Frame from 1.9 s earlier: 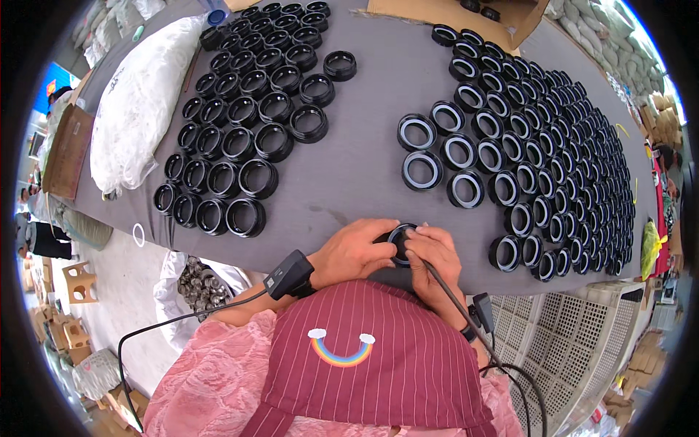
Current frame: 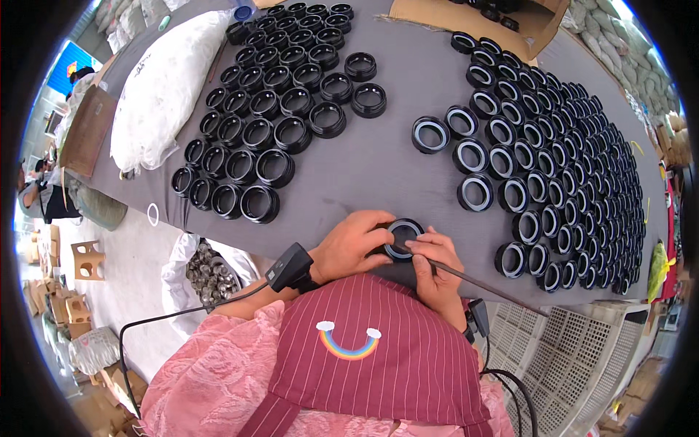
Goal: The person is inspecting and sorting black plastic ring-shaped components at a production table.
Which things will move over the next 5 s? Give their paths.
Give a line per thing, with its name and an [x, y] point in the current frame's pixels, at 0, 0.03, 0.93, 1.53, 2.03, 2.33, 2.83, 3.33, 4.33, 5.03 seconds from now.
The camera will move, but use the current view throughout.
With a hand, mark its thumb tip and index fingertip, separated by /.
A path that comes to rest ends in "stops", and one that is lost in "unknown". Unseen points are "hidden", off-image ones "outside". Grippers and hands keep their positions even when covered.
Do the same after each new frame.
thin metal rod tool: [472, 280] [472, 282] [457, 301] [497, 268] [495, 254] [492, 253] [493, 253] [486, 251] [485, 273] [480, 253]
black plastic ring: [368, 99] [368, 99] [368, 99] [368, 99] [368, 99] [380, 89] [397, 74] stops
black plastic ring: [403, 239] [403, 239] [401, 238] [395, 190] [389, 149] [385, 136] [378, 115] [371, 95] stops
black plastic ring: [429, 134] [429, 134] [429, 134] [429, 134] [429, 134] [429, 134] [429, 134] [438, 134] [406, 240] [405, 237]
left hand: [387, 261]/[391, 238] [387, 261]/[391, 239] [387, 263]/[388, 244] [382, 189]/[371, 185] [396, 168]/[395, 124] [411, 134]/[405, 98] [385, 104]/[400, 86] [437, 152]/[443, 109] [386, 263]/[390, 251] [391, 256]/[398, 217]
right hand: [415, 254]/[414, 249] [413, 254]/[413, 250] [412, 244]/[413, 240] [457, 245]/[449, 244] [446, 242]/[440, 242] [443, 243]/[436, 242] [440, 244]/[434, 243] [440, 244]/[432, 244] [422, 257]/[423, 255] [416, 245]/[410, 245]

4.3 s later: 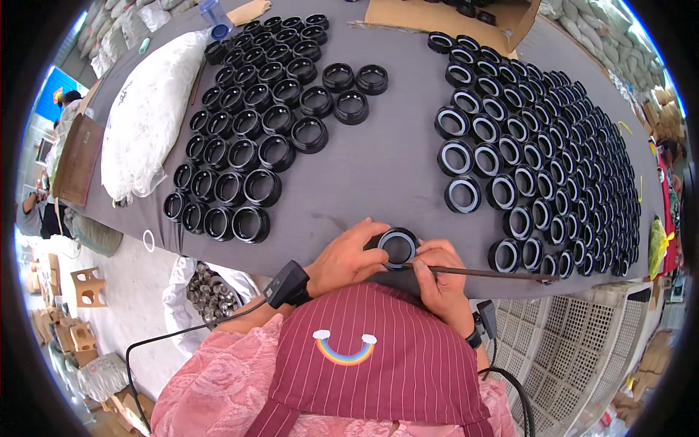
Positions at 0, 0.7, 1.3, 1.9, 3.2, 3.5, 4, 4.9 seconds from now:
thin metal rod tool: [478, 273] [472, 254] [479, 248] [482, 270] [460, 303] [455, 270] [463, 242] [470, 253]
black plastic ring: [398, 248] [396, 245] [371, 173] [352, 138] stops
black plastic ring: [462, 194] [462, 194] [462, 194] [465, 198] [391, 250] [390, 249] [384, 248] [310, 167]
left hand: [380, 272]/[382, 259] [384, 265]/[387, 226] [375, 192]/[374, 157] [462, 222]/[480, 183] [378, 274]/[378, 261] [378, 273]/[378, 258] [381, 268]/[382, 222] [408, 191]/[413, 163]
right hand: [414, 263]/[415, 261] [407, 252]/[402, 252] [444, 244]/[434, 246] [432, 265]/[423, 267] [410, 257]/[411, 253] [396, 259]/[395, 257] [413, 247]/[403, 253] [435, 253]/[424, 255]

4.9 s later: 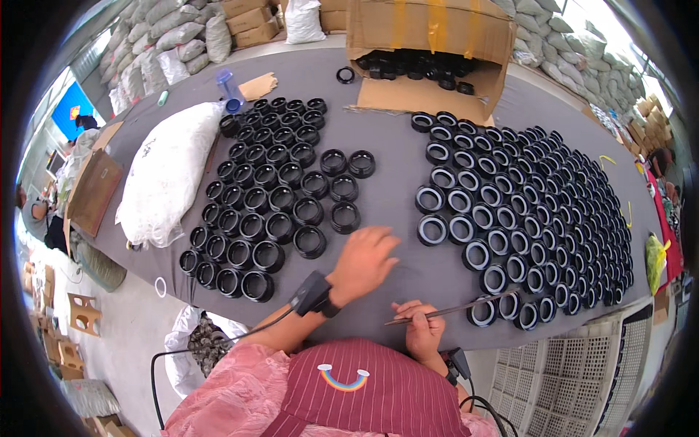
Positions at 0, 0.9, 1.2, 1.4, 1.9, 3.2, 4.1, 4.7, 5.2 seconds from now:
thin metal rod tool: [448, 310] [446, 327] [453, 326] [454, 325] [442, 341] [453, 341] [446, 332] [462, 319] [450, 317]
black plastic ring: [433, 229] [384, 311] [383, 313] [383, 313] [382, 313] [385, 313] [384, 312] [355, 271] [338, 242]
left hand: [392, 261]/[395, 237] [373, 334]/[377, 318] [372, 334]/[372, 322] [373, 334]/[372, 322] [374, 335]/[372, 323] [377, 334]/[374, 322] [377, 333]/[379, 309] [361, 286]/[357, 256] [417, 234]/[418, 207]
right hand: [416, 313]/[406, 315] [396, 322]/[392, 321] [396, 323]/[396, 326] [403, 320]/[403, 322] [387, 317]/[387, 312] [401, 321]/[401, 317] [393, 322]/[391, 320] [434, 311]/[427, 307] [413, 316]/[407, 315]

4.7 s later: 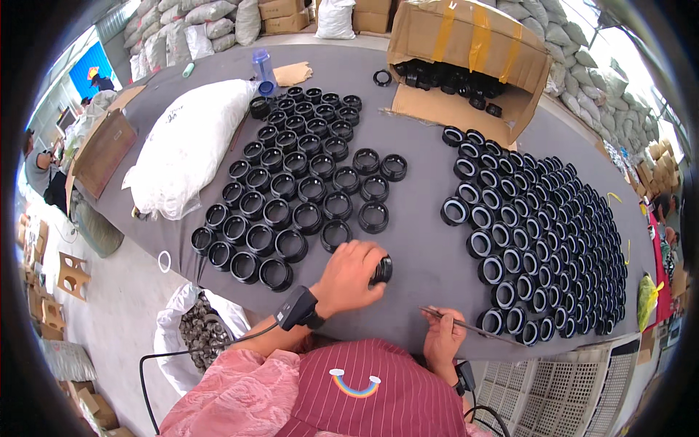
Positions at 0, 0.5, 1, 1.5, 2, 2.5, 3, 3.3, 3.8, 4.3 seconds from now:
thin metal rod tool: [472, 328] [461, 325] [478, 325] [454, 337] [463, 332] [449, 336] [477, 338] [470, 335] [471, 334] [471, 349]
black plastic ring: [380, 270] [366, 239] stops
black plastic ring: [454, 211] [454, 211] [431, 270] [393, 305] [395, 308] [394, 307] [411, 278] [422, 270] [429, 227] [429, 227]
black plastic ring: [479, 244] [479, 244] [479, 244] [479, 244] [479, 244] [479, 244] [479, 244] [479, 244] [477, 241] [412, 306]
left hand: [381, 285]/[382, 255] [440, 241]/[444, 215] [428, 292]/[425, 277] [376, 327]/[381, 309] [379, 326]/[383, 316] [379, 325]/[380, 315] [401, 268]/[394, 266] [409, 282]/[409, 255] [466, 258]/[471, 245] [398, 326]/[404, 310]
right hand: [447, 317]/[441, 312] [426, 320]/[420, 318] [455, 316]/[449, 311] [409, 322]/[407, 317] [411, 323]/[412, 320] [396, 316]/[395, 312] [440, 326]/[435, 324] [434, 324]/[429, 323] [431, 325]/[426, 325] [438, 325]/[434, 321]

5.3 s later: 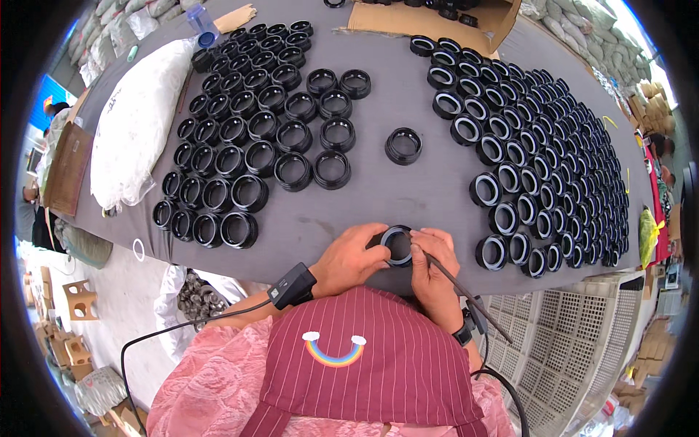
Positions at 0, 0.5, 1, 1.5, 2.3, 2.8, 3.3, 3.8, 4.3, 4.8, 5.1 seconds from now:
thin metal rod tool: [464, 293] [467, 273] [456, 292] [486, 256] [472, 252] [476, 259] stops
black plastic ring: [403, 145] [403, 145] [403, 145] [403, 145] [403, 113] [402, 94] hidden hidden hidden [317, 61] [317, 61]
black plastic ring: [399, 246] [400, 246] [401, 245] [417, 209] [411, 185] [419, 134] [338, 57] [348, 59] stops
left hand: [383, 267]/[385, 256] [385, 269]/[386, 257] [389, 267]/[391, 225] [410, 229]/[416, 191] [431, 164]/[437, 152] [405, 120]/[410, 107] [327, 55]/[325, 49] [339, 65]/[332, 59] [337, 58]/[325, 50] [331, 112]/[320, 84] [330, 111]/[320, 89]
right hand: [414, 245]/[415, 241] [424, 252]/[424, 250] [405, 248]/[405, 243] [458, 240]/[451, 236] [443, 242]/[437, 243] [431, 251]/[425, 252] [428, 254]/[419, 254] stops

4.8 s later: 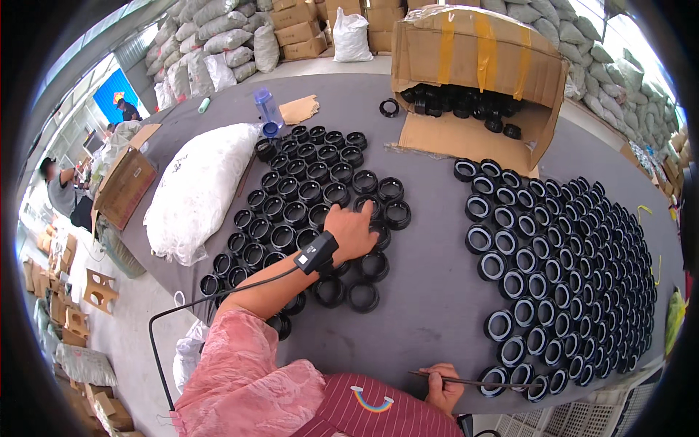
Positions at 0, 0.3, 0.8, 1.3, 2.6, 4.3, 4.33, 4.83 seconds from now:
thin metal rod tool: [474, 382] [475, 382] [472, 381] [439, 370] [475, 367] [470, 385] [470, 385] [476, 386]
black plastic ring: [396, 214] [396, 214] [394, 211] [393, 207] [392, 192] stops
black plastic ring: [329, 291] [329, 291] [329, 291] [329, 291] [346, 282] [331, 266] stops
black plastic ring: [363, 296] [363, 296] [363, 296] [363, 296] [374, 290] [372, 266] stops
black plastic ring: [391, 190] [391, 190] [391, 190] [391, 190] [391, 190] [391, 190] [391, 190] [396, 166]
left hand: [372, 235]/[366, 206] [371, 234]/[365, 210] [405, 244]/[400, 229] [408, 250]/[408, 226] [370, 312]/[368, 299] [386, 165]/[387, 162] [385, 165]/[386, 161] [393, 173]/[400, 168]
right hand: [432, 374]/[428, 373] [434, 374]/[430, 373] [436, 372]/[429, 370] [447, 372]/[438, 369] [453, 362]/[445, 359] [433, 377]/[429, 375] stops

